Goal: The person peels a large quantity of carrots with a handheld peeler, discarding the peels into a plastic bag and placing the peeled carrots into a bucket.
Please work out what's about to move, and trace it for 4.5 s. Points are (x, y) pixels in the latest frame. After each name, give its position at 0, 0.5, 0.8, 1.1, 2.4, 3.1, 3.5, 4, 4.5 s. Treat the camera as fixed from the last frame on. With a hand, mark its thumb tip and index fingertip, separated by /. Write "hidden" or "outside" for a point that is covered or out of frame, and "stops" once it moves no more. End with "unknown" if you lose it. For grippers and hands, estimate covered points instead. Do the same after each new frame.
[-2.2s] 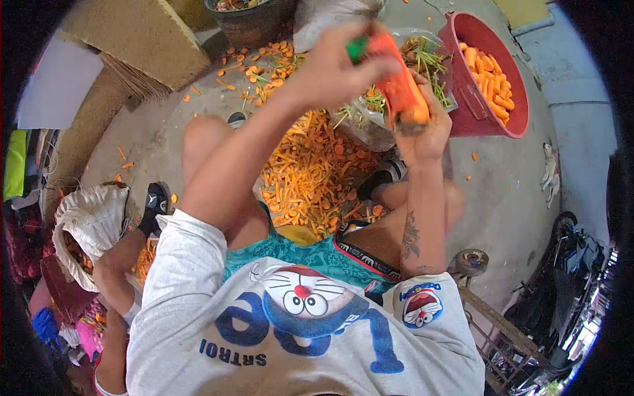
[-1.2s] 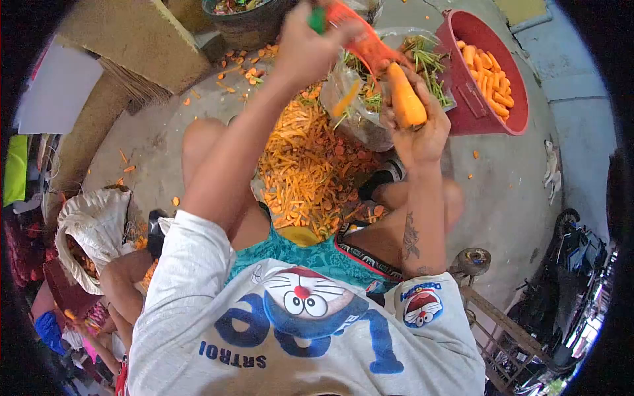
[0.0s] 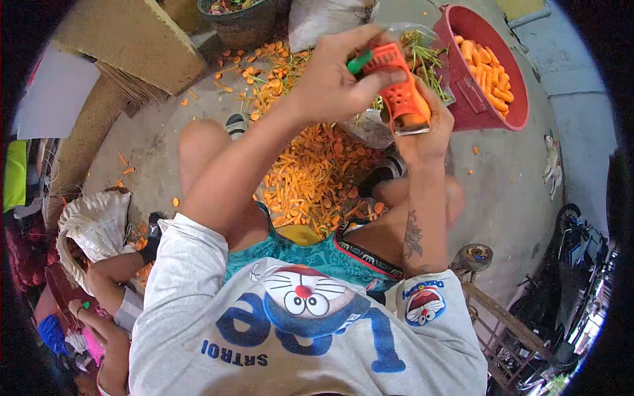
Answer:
orange plastic peeler: (398, 87) (343, 20) (370, 72) (332, 111) (322, 47) (314, 43) (314, 39) (353, 29) (344, 20)
green-handled knife: (359, 62) (288, 9) (376, 75) (352, 65) (318, 21) (309, 21) (308, 16) (302, 7) (306, 52)
thick tapered carrot: (418, 105) (405, 100) (402, 90) (419, 93) hidden hidden hidden hidden hidden
slender carrot: hidden hidden hidden hidden hidden hidden hidden (402, 75) (397, 89)
left hand: (404, 75)/(395, 61) (332, 2)/(323, 2) (364, 82)/(358, 66) (341, 79)/(335, 64) (318, 35)/(307, 23) (309, 34)/(303, 17) (307, 31)/(300, 19) (350, 15)/(340, 10) outside/(329, 2)
right hand: (423, 77)/(399, 65) (420, 87)/(394, 76) (415, 85)/(393, 76) (447, 80)/(419, 68) (387, 52)/(385, 54) (373, 100)/(372, 98) (377, 83)/(383, 59) (411, 58)/(393, 48) (408, 79)/(384, 69)

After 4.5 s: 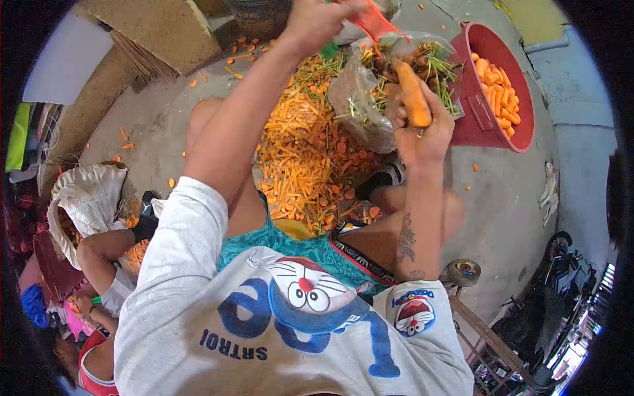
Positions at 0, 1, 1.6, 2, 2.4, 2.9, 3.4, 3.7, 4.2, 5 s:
orange plastic peeler: (371, 21) (376, 23) (392, 48) (376, 25) (388, 41) (401, 55) (364, 39) (350, 117) (348, 96) (345, 64)
green-handled knife: (329, 46) (330, 48) (349, 17) (345, 15) (342, 13) (355, 20) (344, 13) (379, 77) (401, 67) (352, 25)
slender carrot: (414, 95) (419, 101) (422, 107) (422, 102) (424, 99) (427, 110) (428, 100) (419, 101) (423, 78) hidden
left hand: outside/(359, 1) (368, 4)/outside (392, 25)/(378, 14) (375, 5)/outside (387, 23)/(374, 15) (401, 33)/(392, 21) (367, 14)/(356, 0) (371, 87)/(369, 75) (388, 73)/(382, 59) (339, 42)/(333, 31)
right hand: (426, 87)/(404, 73) (434, 94)/(408, 76) (439, 101)/(417, 87) (436, 97)/(411, 84) (441, 91)/(414, 73) (446, 99)/(424, 81) (439, 91)/(417, 81) (417, 93)/(412, 92) (429, 85)/(432, 74) (414, 67)/(417, 64)

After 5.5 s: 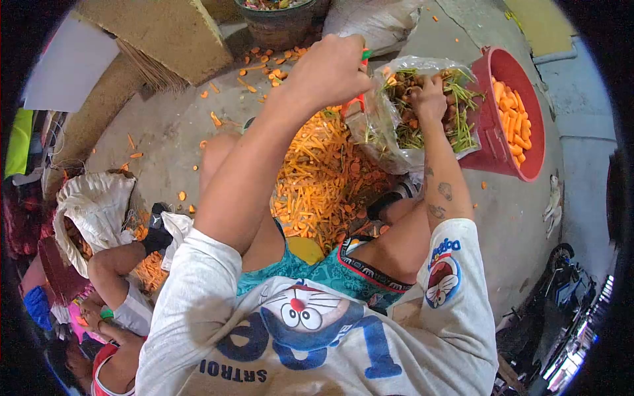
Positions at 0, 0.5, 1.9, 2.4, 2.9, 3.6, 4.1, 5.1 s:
orange plastic peeler: (357, 97) (352, 96) (412, 68) (445, 153) (414, 71) (425, 94) (417, 82) (414, 76)
green-handled knife: (367, 54) (363, 52) (361, 94) (417, 99) (363, 93) (363, 71) (363, 53) hidden
long carrot: hidden (423, 90) (446, 155) (450, 165) (442, 150) (444, 155) (445, 153) (442, 157)
left hand: (360, 69)/(352, 57) (357, 67)/(349, 56) (409, 46)/(398, 43) (452, 114)/(442, 78) (417, 47)/(396, 41) (421, 68)/(413, 58) (414, 57)/(400, 45) (410, 47)/(400, 45)
right hand: (416, 90)/(423, 81) (416, 94)/(428, 84) (464, 161)/(442, 142) (462, 148)/(445, 124) (460, 152)/(439, 128) (461, 154)/(440, 132) stops

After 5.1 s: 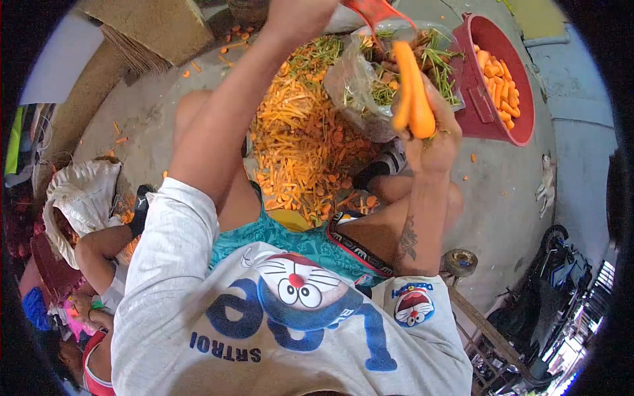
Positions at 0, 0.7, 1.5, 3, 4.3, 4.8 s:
orange plastic peeler: (372, 9) (354, 91) (339, 96) (318, 52) (414, 81) (376, 19)
green-handled knife: hidden (373, 45) (372, 51) (329, 3) (387, 29) (383, 28)
long carrot: (415, 92) (432, 94) (438, 97) hidden hidden hidden
stout carrot with green stem: hidden hidden hidden (449, 40) (419, 109) (416, 99)
left hand: outside (362, 57)/(363, 44) (355, 62)/(346, 53) (321, 18)/(317, 5) (419, 47)/(404, 28) outside
right hand: (439, 90)/(411, 68) (458, 84)/(433, 64) (456, 85)/(436, 76) (465, 48)/(461, 44) (439, 87)/(415, 67) (438, 93)/(415, 75)

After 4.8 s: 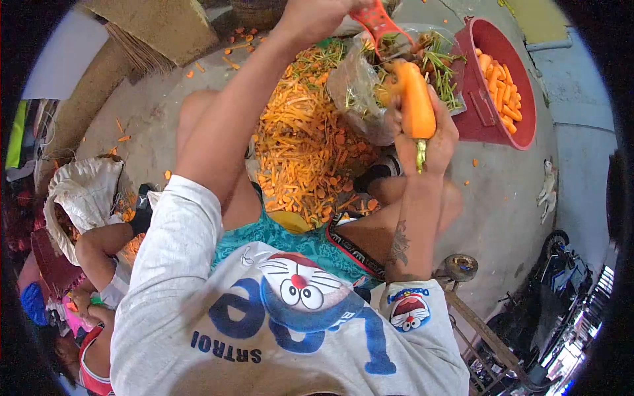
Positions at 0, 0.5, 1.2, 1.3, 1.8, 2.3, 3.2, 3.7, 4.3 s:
orange plastic peeler: (376, 21) (413, 73) (410, 73) (407, 66) (403, 64) (405, 79) (386, 29) (401, 52) (381, 21)
green-handled knife: (382, 30) (377, 30) (376, 31) (370, 20) (364, 19) (377, 31) (361, 19) (352, 12) hidden
left hand: outside outside (427, 41)/(416, 22) (414, 46)/(405, 33) (408, 40)/(395, 33) (416, 55)/(404, 46) (383, 1)/outside (403, 27)/(392, 18) outside

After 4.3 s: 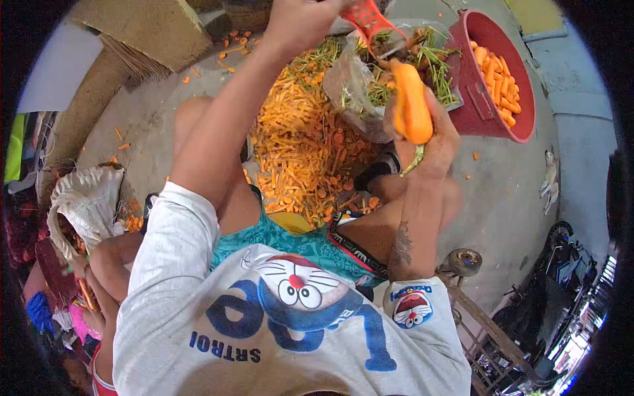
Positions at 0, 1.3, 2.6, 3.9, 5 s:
orange plastic peeler: (369, 20) (333, 89) (302, 68) (353, 5) (397, 49)
green-handled knife: hidden (353, 43) (321, 19) outside (353, 4)
stout carrot with green stem: (413, 103) (443, 89) hidden hidden hidden
tapered carrot: hidden hidden hidden (427, 56) (422, 108)
left hand: outside (343, 54)/(339, 44) (306, 31)/(300, 28) outside (398, 30)/(387, 16)
right hand: (438, 96)/(404, 76) (471, 92)/(446, 75) (391, 49)/(391, 44) (439, 49)/(419, 38) (436, 87)/(408, 70)

